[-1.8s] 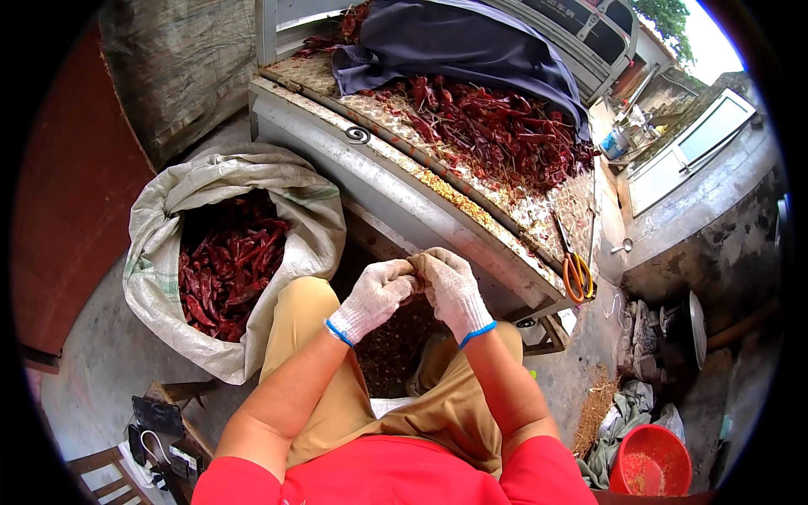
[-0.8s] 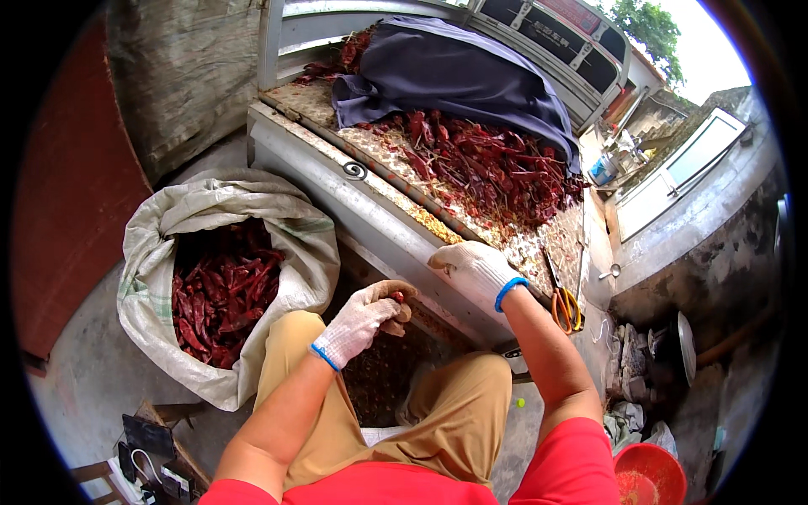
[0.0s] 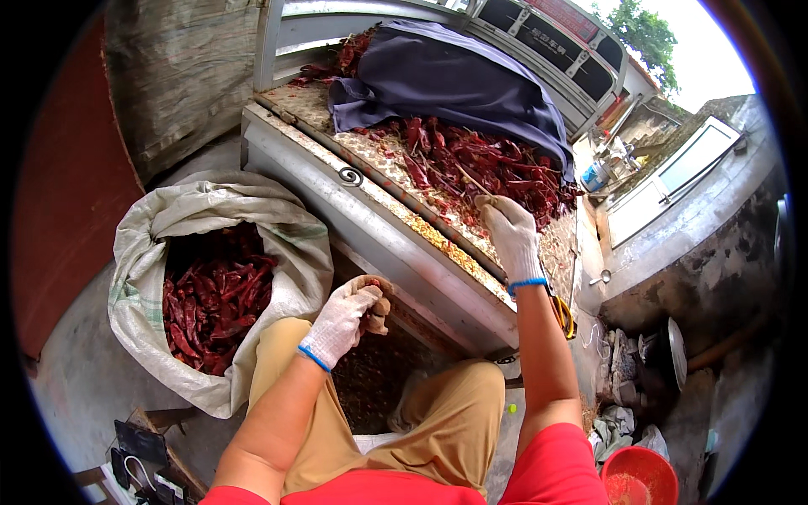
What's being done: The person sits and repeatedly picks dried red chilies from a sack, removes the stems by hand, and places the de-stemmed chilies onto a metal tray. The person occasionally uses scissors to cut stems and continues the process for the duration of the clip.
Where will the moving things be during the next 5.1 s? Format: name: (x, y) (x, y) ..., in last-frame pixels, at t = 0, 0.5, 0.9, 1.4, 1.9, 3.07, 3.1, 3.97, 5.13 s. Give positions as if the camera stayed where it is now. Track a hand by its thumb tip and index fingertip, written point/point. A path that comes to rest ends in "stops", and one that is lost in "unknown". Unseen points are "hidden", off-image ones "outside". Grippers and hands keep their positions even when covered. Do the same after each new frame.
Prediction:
orange-handled scissors: (561, 311) (561, 311) (561, 311) (561, 311) (561, 311) (561, 311) (561, 311) (561, 311) (533, 334)
handful of dried red chilies: (376, 292) (372, 294) (371, 291) (362, 288) (364, 291) (372, 297) (373, 297) (367, 298) (399, 315)
broad dried red chili: (415, 172) (415, 172) (414, 170) (422, 227) (371, 296) (378, 306) (380, 305) (370, 314) hidden
slender dried red chili: hidden hidden hidden hidden hidden (408, 247) (400, 256) (365, 276) hidden
left hand: (374, 289)/(383, 290) (371, 289)/(378, 290) (371, 284)/(375, 287) (362, 274)/(370, 278) (357, 275)/(364, 271) (370, 277)/(378, 265) (372, 277)/(380, 263) (369, 283)/(374, 275) (411, 313)/(411, 309)
right hand: (487, 209)/(479, 204) (466, 242)/(462, 239) (418, 182)/(431, 185) (441, 233)/(433, 237) (412, 271)/(420, 267) (427, 273)/(433, 271) (416, 284)/(424, 285) (401, 327)/(396, 313) unknown

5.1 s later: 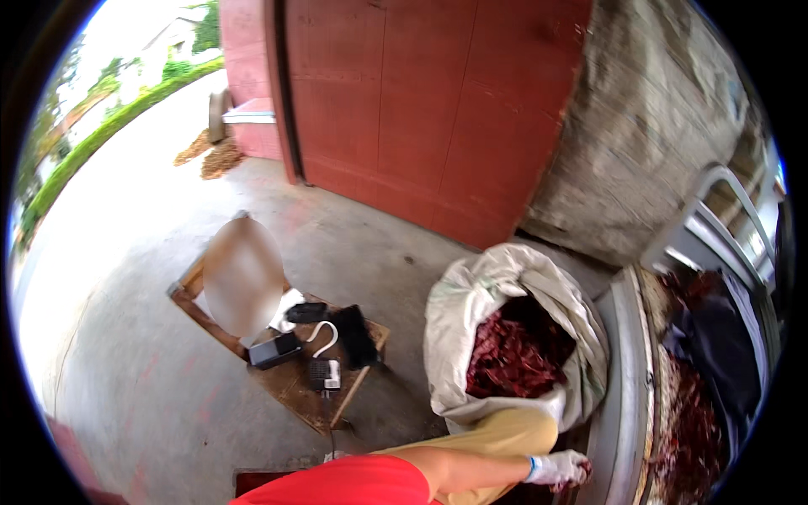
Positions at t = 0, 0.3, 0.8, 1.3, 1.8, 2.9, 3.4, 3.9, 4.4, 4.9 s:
handful of dried red chilies: (582, 471) (560, 456) (560, 468) (562, 467) (565, 460) (580, 452) (568, 459) (552, 467) (532, 477) (538, 324)
left hand: (589, 476)/(590, 474) (574, 452)/(579, 454) (569, 468)/(579, 468) (570, 465)/(579, 467) (574, 458)/(584, 455) (579, 450)/(587, 446) (558, 408)/(563, 404) (557, 420)/(559, 418) (547, 473)/(549, 476) (539, 337)/(542, 328)

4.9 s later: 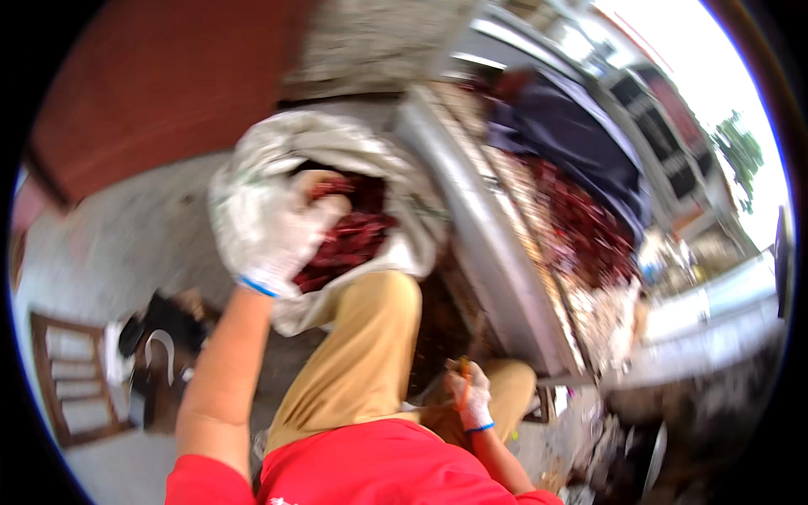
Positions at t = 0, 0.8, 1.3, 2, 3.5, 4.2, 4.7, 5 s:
orange-handled scissors: (468, 364) (601, 321) (596, 334) stops
small bunch of pale red chilies: (551, 256) (551, 256) (558, 245) (496, 292) (489, 313) stops
left hand: (336, 205)/(336, 192) (480, 273)/(482, 266) (468, 287)/(470, 285) (488, 303)/(493, 294) (483, 295)/(486, 297) (485, 322)/(488, 315) (489, 315)/(495, 296) (480, 322)/(491, 304)
right hand: (449, 371)/(451, 365) (586, 322)/(591, 330) (546, 256)/(561, 251) (485, 312)/(485, 306) (530, 308)/(521, 307) (511, 311)/(501, 310) (510, 313)/(505, 300) (495, 315)/(498, 307)

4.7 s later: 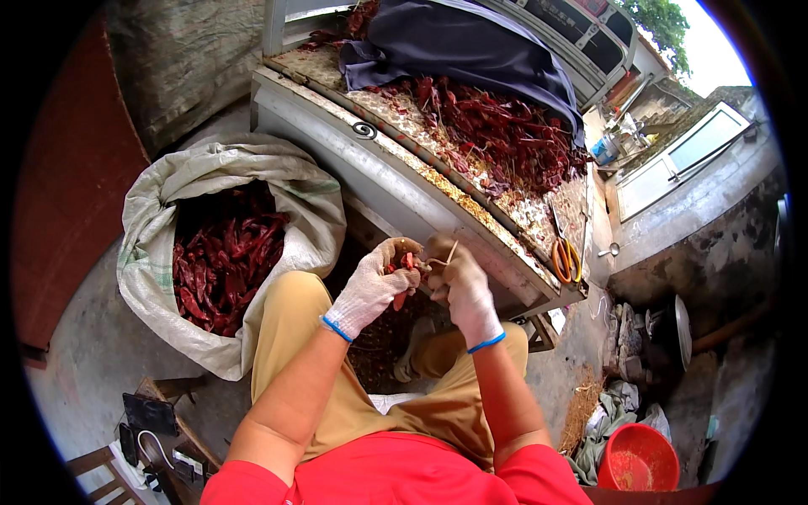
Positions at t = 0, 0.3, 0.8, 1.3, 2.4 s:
small bunch of pale red chilies: (405, 271) (412, 274) (409, 290) (422, 288) (280, 223)
left hand: (417, 276)/(418, 251) (415, 286)/(419, 261) (424, 287)/(423, 286) (409, 298)/(419, 286) (279, 235)/(263, 198)
right hand: (444, 263)/(434, 249) (425, 273)/(427, 262) (418, 275)/(418, 257) (435, 256)/(422, 267) (493, 194)/(491, 183)

